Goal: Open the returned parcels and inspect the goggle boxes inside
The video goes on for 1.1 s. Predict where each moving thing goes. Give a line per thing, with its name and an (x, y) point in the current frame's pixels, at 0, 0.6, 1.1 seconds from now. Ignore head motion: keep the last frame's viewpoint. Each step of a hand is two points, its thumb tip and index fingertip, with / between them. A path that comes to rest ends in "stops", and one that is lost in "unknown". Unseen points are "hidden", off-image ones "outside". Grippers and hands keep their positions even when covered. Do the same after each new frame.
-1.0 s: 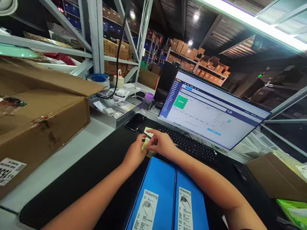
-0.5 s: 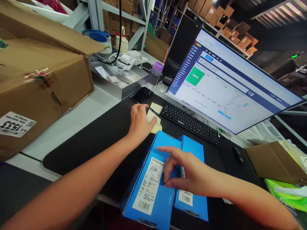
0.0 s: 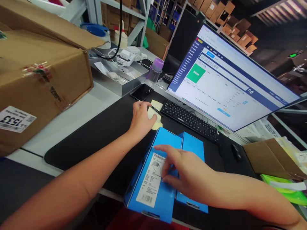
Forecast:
right hand: (167, 178)/(153, 150) (195, 159)/(189, 145) (198, 174)/(197, 180)

